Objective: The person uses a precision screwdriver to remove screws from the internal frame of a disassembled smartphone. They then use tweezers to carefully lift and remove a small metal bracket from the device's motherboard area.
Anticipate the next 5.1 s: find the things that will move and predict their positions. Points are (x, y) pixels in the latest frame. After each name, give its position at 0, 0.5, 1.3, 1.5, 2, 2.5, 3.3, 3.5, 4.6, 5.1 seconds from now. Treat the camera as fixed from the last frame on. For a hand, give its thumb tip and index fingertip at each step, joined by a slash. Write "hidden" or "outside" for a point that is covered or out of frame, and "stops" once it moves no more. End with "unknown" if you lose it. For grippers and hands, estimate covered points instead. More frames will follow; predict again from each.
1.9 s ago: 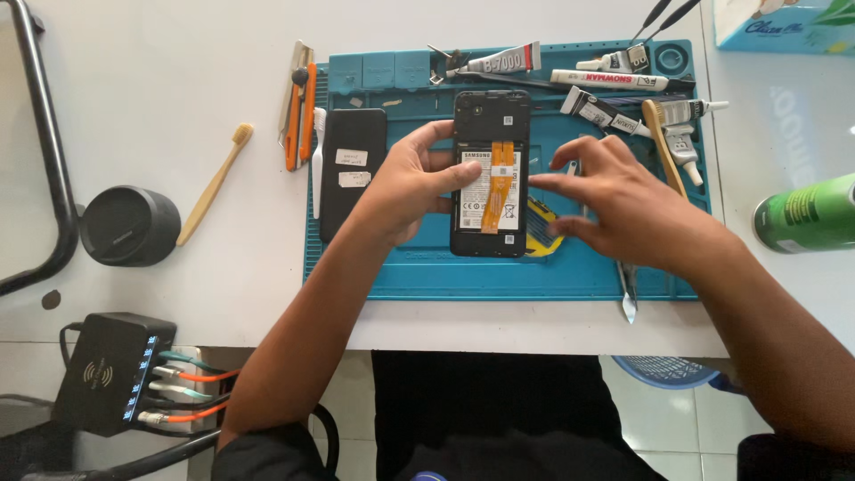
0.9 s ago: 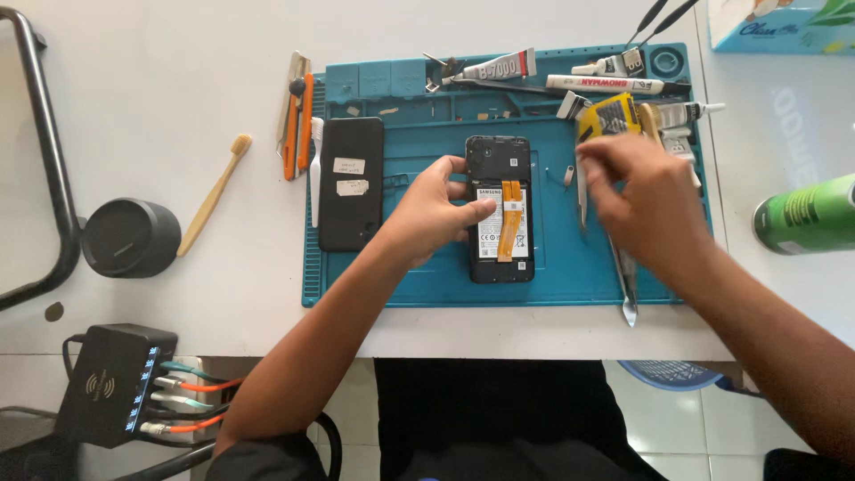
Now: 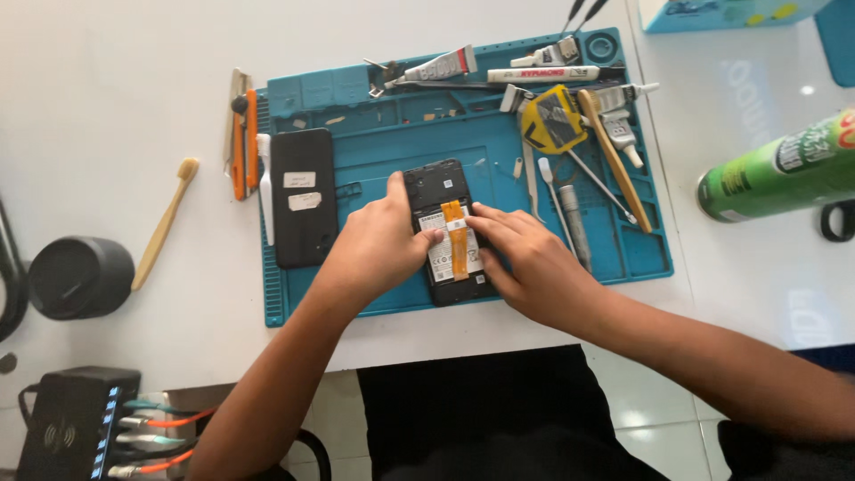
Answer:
opened black smartphone with exposed battery: (448, 232) (453, 231) (465, 235) (468, 233) (442, 229) stops
grey precision screwdriver: (574, 222) (581, 207) (552, 132) (503, 130) (474, 138) (474, 137) (452, 147) stops
left hand: (441, 235)/(395, 180) (423, 177)/(398, 158) (423, 189)/(424, 173) (422, 184)/(433, 174) (391, 188)/(404, 170) (393, 188)/(402, 169) (397, 200)/(402, 170) stops
right hand: (484, 250)/(468, 221) (577, 235)/(581, 202) (545, 161)/(568, 89) (503, 157)/(520, 93) (467, 160)/(487, 104) (468, 163)/(482, 104) (455, 169)/(447, 128) (456, 168)/(446, 137) (453, 171)/(454, 154) (459, 168)/(450, 137)

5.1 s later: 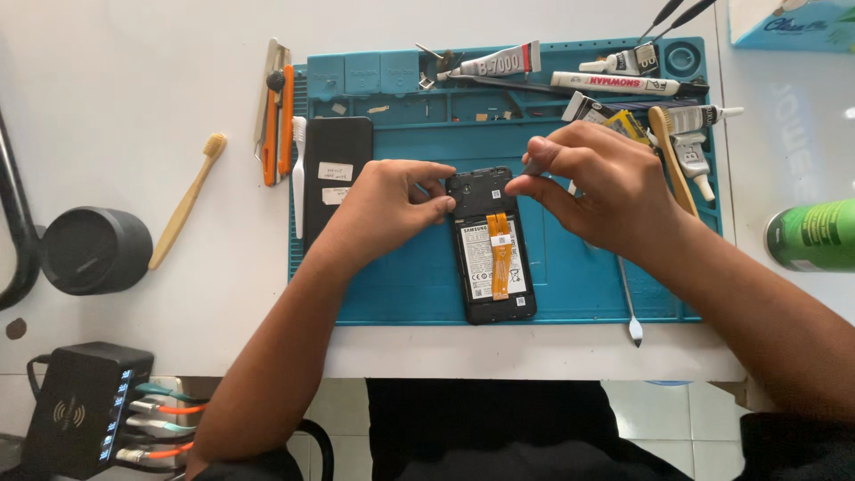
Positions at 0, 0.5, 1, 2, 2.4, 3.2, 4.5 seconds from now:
grey precision screwdriver: (532, 166) (531, 170) (534, 170) (540, 167) (547, 162) (573, 127) (536, 127)
right hand: (522, 182)/(523, 150) (514, 187)/(514, 153) (522, 188)/(532, 151) (546, 176)/(552, 143) (536, 180)/(553, 136) (557, 144)/(573, 89) (517, 141)/(550, 96)

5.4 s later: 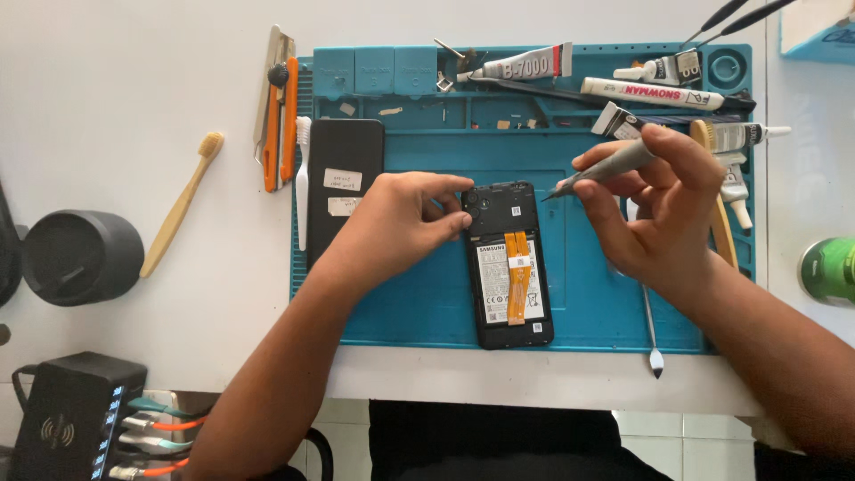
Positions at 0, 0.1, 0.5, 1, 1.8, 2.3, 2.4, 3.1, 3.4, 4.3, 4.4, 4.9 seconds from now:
grey precision screwdriver: (605, 167) (610, 165) (600, 191) (587, 199) (563, 209) (553, 226) (558, 217) (562, 214) (574, 198) stops
right hand: (581, 193)/(642, 147) (589, 192)/(651, 144) (585, 216)/(638, 169) (571, 225)/(613, 175) (543, 229)/(570, 184) (553, 247)/(561, 221) (542, 247)/(568, 206) (564, 238)/(583, 200) (553, 232)/(591, 192) (551, 215)/(564, 168) stops

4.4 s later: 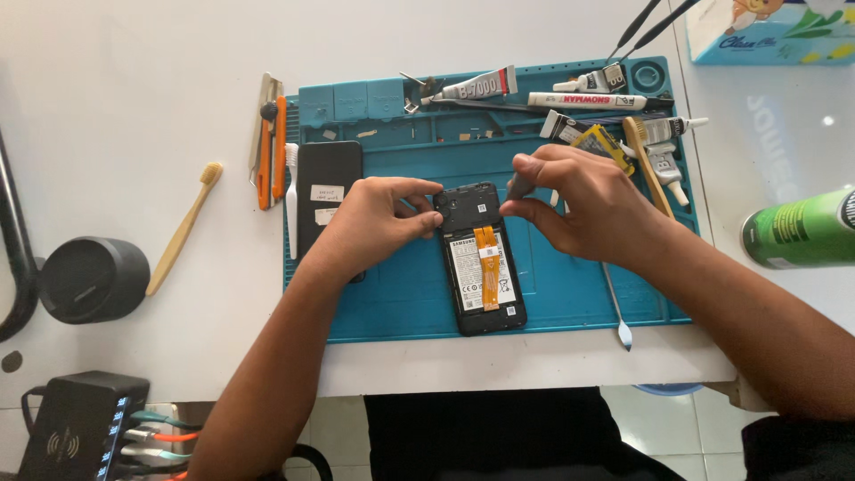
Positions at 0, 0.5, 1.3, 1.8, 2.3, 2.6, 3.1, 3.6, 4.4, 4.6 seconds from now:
grey precision screwdriver: (520, 184) (516, 186) (514, 193) (522, 190) (524, 189) (525, 184) (530, 180) (543, 171) (473, 120) (472, 142)
left hand: (435, 222)/(441, 190) (436, 221)/(442, 190) (435, 222)/(441, 190) (433, 221)/(441, 190) (436, 222)/(442, 190) (436, 223)/(440, 189) (436, 222)/(442, 190) (437, 223)/(440, 193) (434, 221)/(432, 200) (411, 204)/(420, 191)
right hand: (509, 207)/(509, 166) (510, 207)/(508, 161) (507, 218)/(509, 167) (536, 197)/(529, 171) (535, 195)/(530, 167) (520, 206)/(535, 152) (516, 203)/(546, 142) (529, 186)/(561, 128) (456, 149)/(479, 74) (464, 166)/(478, 99)

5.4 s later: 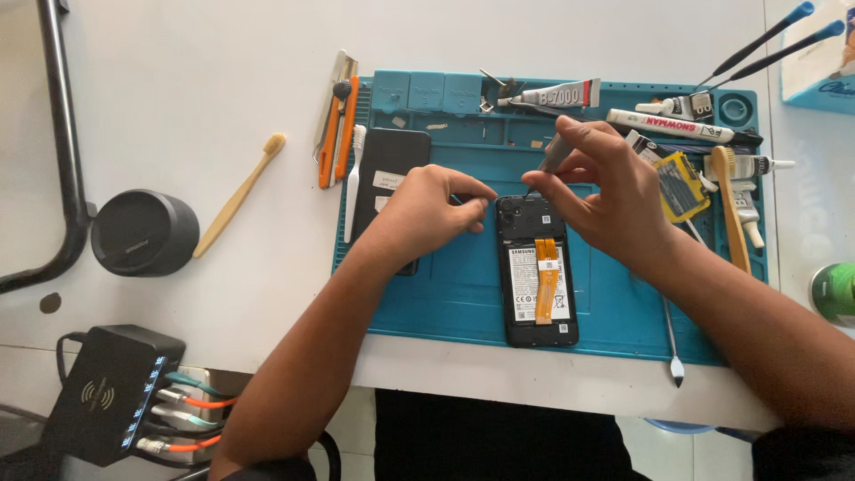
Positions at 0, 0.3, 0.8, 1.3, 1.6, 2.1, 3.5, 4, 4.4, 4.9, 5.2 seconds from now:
right hand: (539, 178)/(566, 116) (539, 176)/(568, 114) (536, 180)/(565, 119) (547, 180)/(567, 124) (542, 188)/(581, 137) (537, 191)/(570, 137) (538, 199)/(573, 144) (536, 191)/(556, 137) (528, 197)/(558, 152) (523, 186)/(545, 159) (556, 169)/(559, 139)

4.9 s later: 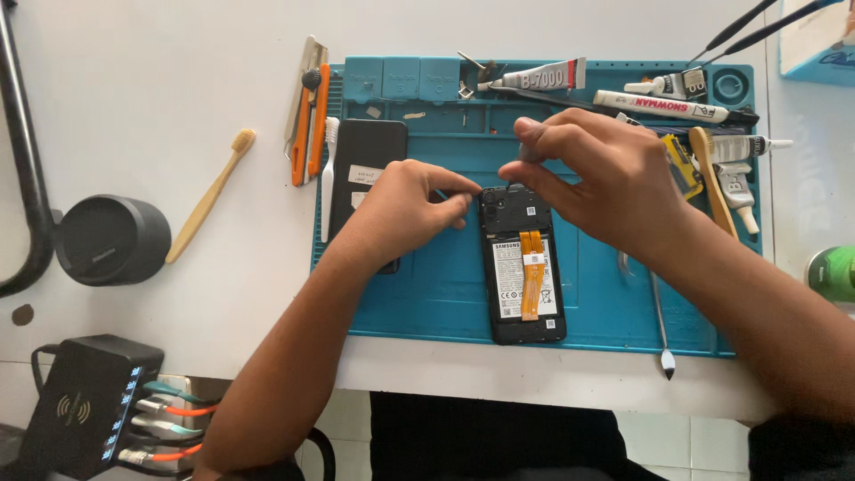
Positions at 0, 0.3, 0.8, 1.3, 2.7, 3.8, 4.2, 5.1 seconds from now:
grey precision screwdriver: (528, 152) (528, 154) (534, 149) (529, 153) (531, 154) (532, 156) (535, 149) (507, 149)
right hand: (503, 178)/(524, 149) (538, 158)/(539, 126) (512, 183)/(552, 145) (517, 184)/(539, 143) (533, 172)/(551, 131) (520, 187)/(549, 132) (512, 179)/(554, 126) (492, 179)/(522, 121)

